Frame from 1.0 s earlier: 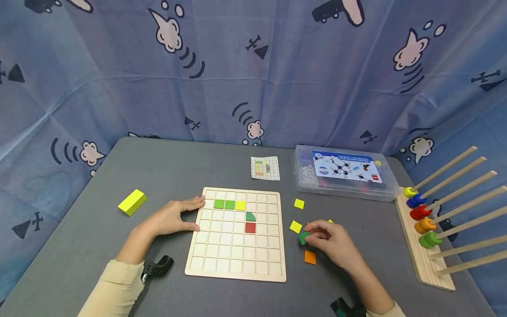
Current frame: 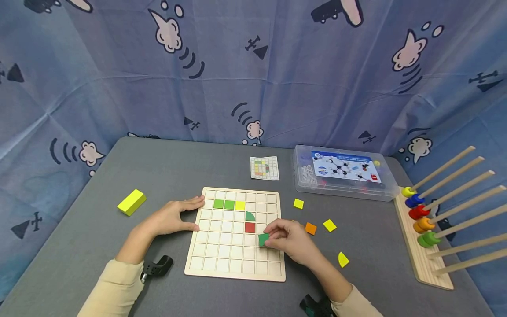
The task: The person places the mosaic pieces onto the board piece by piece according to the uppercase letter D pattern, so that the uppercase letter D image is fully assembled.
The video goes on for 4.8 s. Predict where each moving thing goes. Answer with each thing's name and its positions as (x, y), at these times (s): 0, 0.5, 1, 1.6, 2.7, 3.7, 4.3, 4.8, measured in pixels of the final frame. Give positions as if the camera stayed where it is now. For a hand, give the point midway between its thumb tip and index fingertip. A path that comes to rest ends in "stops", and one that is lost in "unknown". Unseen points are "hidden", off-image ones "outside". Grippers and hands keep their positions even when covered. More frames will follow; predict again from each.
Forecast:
green quarter-circle tile: (263, 240) (252, 239) stops
right hand: (272, 238) (262, 239) (258, 239) (258, 240) (304, 240) (345, 254) (345, 259) (348, 261)

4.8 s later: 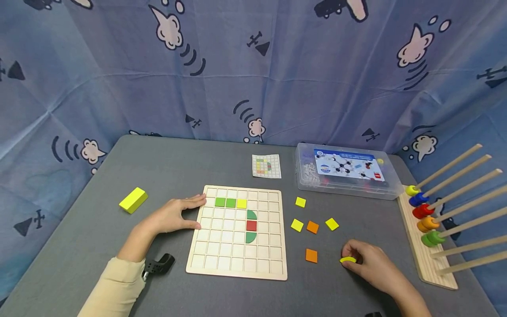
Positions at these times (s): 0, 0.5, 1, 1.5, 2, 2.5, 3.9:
yellow quarter-circle tile: (348, 260) (346, 256) (319, 249) (292, 242) (272, 246) (245, 250) (237, 249)
right hand: (350, 260) (343, 255) (324, 242) (300, 239) (280, 245) (255, 250) (247, 250)

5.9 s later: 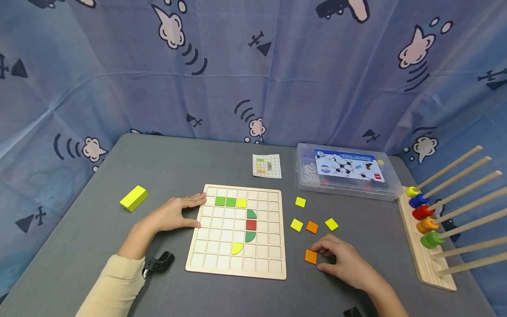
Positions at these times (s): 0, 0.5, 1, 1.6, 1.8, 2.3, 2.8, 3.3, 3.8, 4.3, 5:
orange square tile: (311, 256) (309, 256) (299, 252) (253, 250) (240, 249) (226, 248) stops
right hand: (320, 259) (317, 258) (306, 254) (263, 251) (250, 250) (236, 247) (235, 246) (236, 247) (249, 240) (292, 227) (319, 226)

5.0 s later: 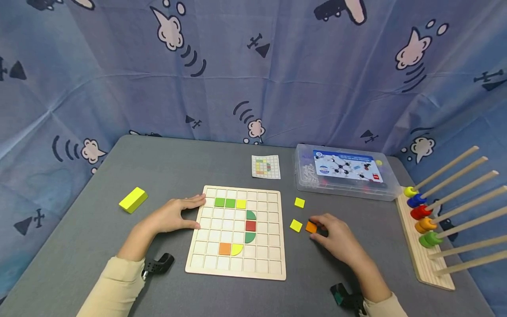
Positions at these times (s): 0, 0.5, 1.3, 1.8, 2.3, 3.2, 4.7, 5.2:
orange square tile: (311, 227) (311, 228) (280, 235) (240, 249) (216, 250) (212, 247) stops
right hand: (318, 226) (319, 227) (288, 236) (248, 248) (225, 249) (222, 245) (299, 221) (303, 225)

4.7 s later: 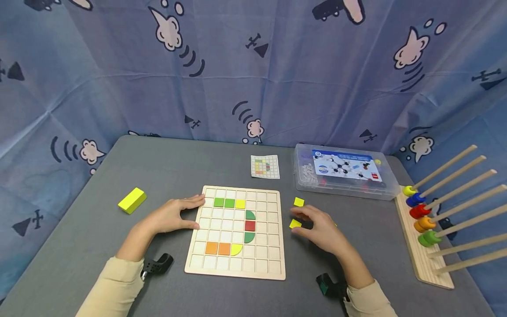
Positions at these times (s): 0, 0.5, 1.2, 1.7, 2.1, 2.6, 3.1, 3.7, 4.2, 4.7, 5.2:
yellow square tile: (295, 225) (295, 225) (292, 222) (274, 225) (248, 226) (222, 231) (214, 233) stops
right hand: (299, 221) (302, 225) (299, 223) (280, 226) (255, 227) (229, 231) (221, 233) (221, 235) (230, 228) (266, 210) (292, 200)

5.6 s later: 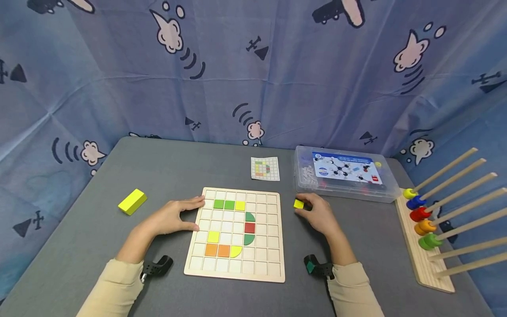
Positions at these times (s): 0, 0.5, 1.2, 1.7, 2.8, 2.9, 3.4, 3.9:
yellow square tile: (299, 204) (299, 205) (274, 207) (236, 221) (216, 224) stops
right hand: (305, 202) (306, 204) (280, 207) (242, 221) (222, 224) (222, 225) (222, 225) (237, 219)

